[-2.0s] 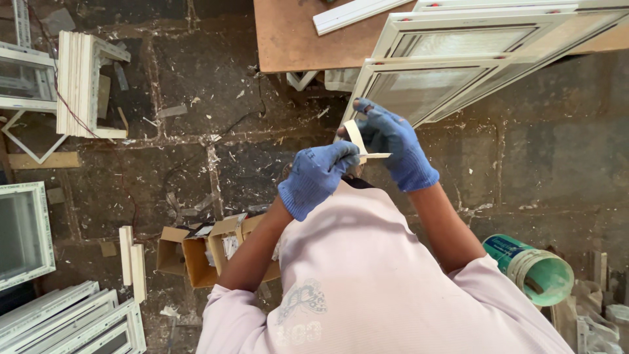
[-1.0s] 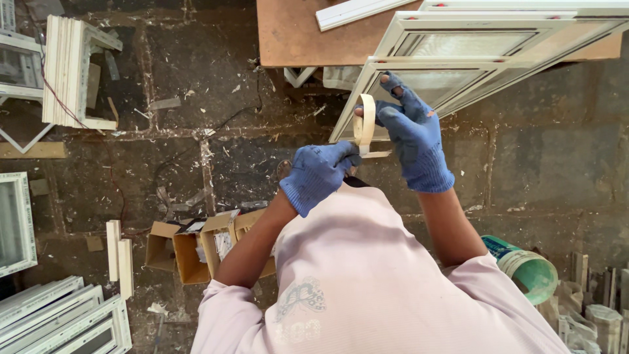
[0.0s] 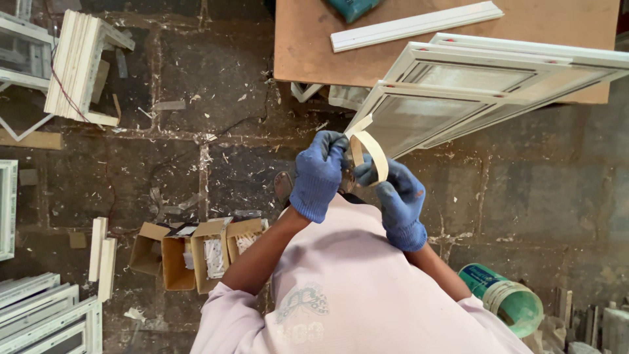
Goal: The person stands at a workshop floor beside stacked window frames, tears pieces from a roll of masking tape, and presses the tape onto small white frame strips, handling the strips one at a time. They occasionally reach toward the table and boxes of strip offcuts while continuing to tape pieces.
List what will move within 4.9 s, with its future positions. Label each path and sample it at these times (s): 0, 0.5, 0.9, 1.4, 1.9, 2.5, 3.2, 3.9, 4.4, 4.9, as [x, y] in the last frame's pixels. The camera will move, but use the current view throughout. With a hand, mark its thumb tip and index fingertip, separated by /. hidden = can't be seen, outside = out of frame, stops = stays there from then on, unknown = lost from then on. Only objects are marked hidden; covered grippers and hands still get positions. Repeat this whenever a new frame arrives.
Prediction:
roll of masking tape: [369, 157] [363, 168] [367, 173] [368, 152] [366, 135] [367, 131] [359, 135] [356, 143] [367, 132] [370, 125]
small flat white strip: [359, 126] [356, 125] [357, 125] [386, 166] [377, 167] [368, 163] [359, 166] [368, 184] [368, 181] [369, 157]
left hand: [342, 141]/[343, 142] [335, 135]/[338, 138] [335, 131]/[338, 135] [364, 163]/[361, 169] [357, 164]/[357, 161] [350, 165]/[350, 159] [341, 174]/[338, 167] [338, 184]/[341, 184] [344, 184]/[345, 181] [347, 168]/[351, 167]
right hand: [380, 184]/[374, 162] [375, 182]/[359, 189] [381, 190]/[365, 194] [401, 149]/[360, 139] [390, 126]/[357, 126] [361, 135]/[360, 116] [355, 137]/[352, 123] [355, 132]/[347, 130] [369, 120]/[362, 117] [373, 126]/[367, 115]

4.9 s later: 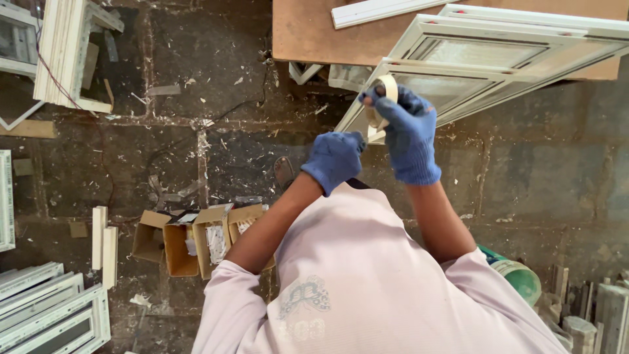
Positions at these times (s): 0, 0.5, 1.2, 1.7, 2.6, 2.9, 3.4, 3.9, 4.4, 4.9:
roll of masking tape: [381, 101] [376, 89] [382, 145] [380, 142] [381, 97] [374, 98] [376, 85] [385, 108] [408, 123] [391, 136]
small flat white strip: [376, 137] [377, 133] [374, 93] [388, 101] [394, 142] [400, 144] [386, 125] [376, 78] [392, 88] [387, 74]
left hand: [354, 148]/[357, 148] [359, 152]/[358, 147] [351, 105]/[353, 115] [357, 114]/[366, 119] [363, 148]/[368, 150] [365, 149]/[372, 149] [364, 139]/[364, 141] [357, 98]/[363, 104] [367, 103]/[368, 106] [361, 94]/[371, 76]
right hand: [384, 102]/[378, 90] [375, 82]/[368, 73] [423, 177]/[378, 174] [416, 164]/[369, 166] [390, 83]/[375, 77] [371, 83]/[362, 81] [380, 86]/[369, 78] [411, 131]/[381, 124] [418, 151]/[399, 150] [410, 168]/[385, 164]

